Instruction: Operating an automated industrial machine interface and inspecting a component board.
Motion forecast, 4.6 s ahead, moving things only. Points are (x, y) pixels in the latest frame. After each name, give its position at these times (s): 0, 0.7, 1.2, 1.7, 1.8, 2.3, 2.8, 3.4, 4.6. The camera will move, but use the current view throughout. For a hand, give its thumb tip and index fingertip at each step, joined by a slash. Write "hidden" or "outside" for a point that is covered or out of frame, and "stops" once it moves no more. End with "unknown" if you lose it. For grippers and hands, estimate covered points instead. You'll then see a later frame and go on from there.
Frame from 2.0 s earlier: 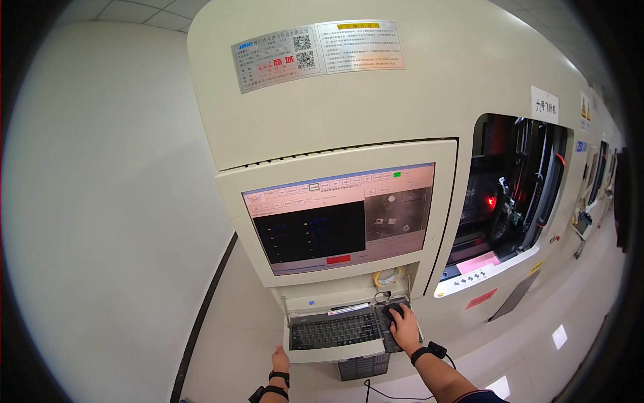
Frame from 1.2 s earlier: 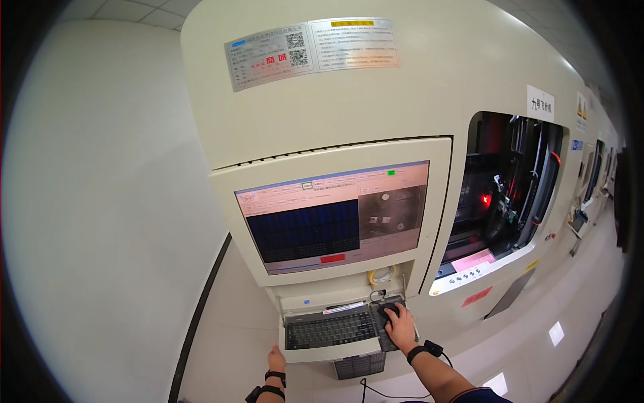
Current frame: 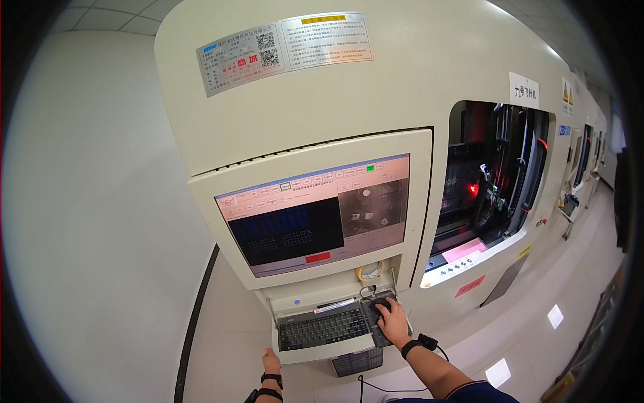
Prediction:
left hand: (264, 344)/(276, 356) (264, 344)/(275, 356) (277, 345)/(279, 350) (280, 350)/(276, 352) (281, 349)/(277, 352) (283, 348)/(277, 351) (282, 349)/(279, 352) (283, 348)/(278, 351) (272, 344)/(280, 352)

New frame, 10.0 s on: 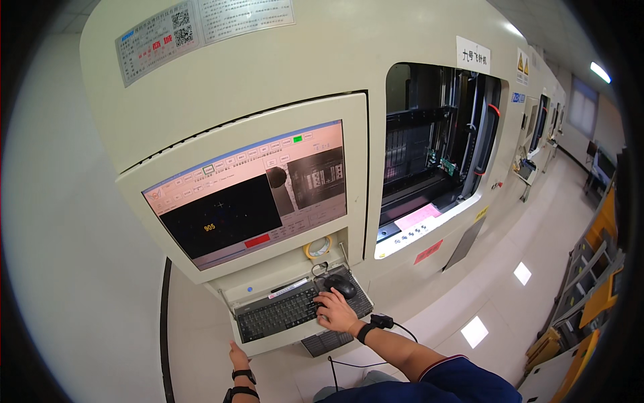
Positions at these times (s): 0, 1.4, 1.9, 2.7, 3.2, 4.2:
left hand: (230, 339)/(241, 344) (230, 340)/(240, 343) (230, 340)/(240, 344) (229, 340)/(239, 344) (230, 340)/(239, 344) (284, 356)/(316, 347)

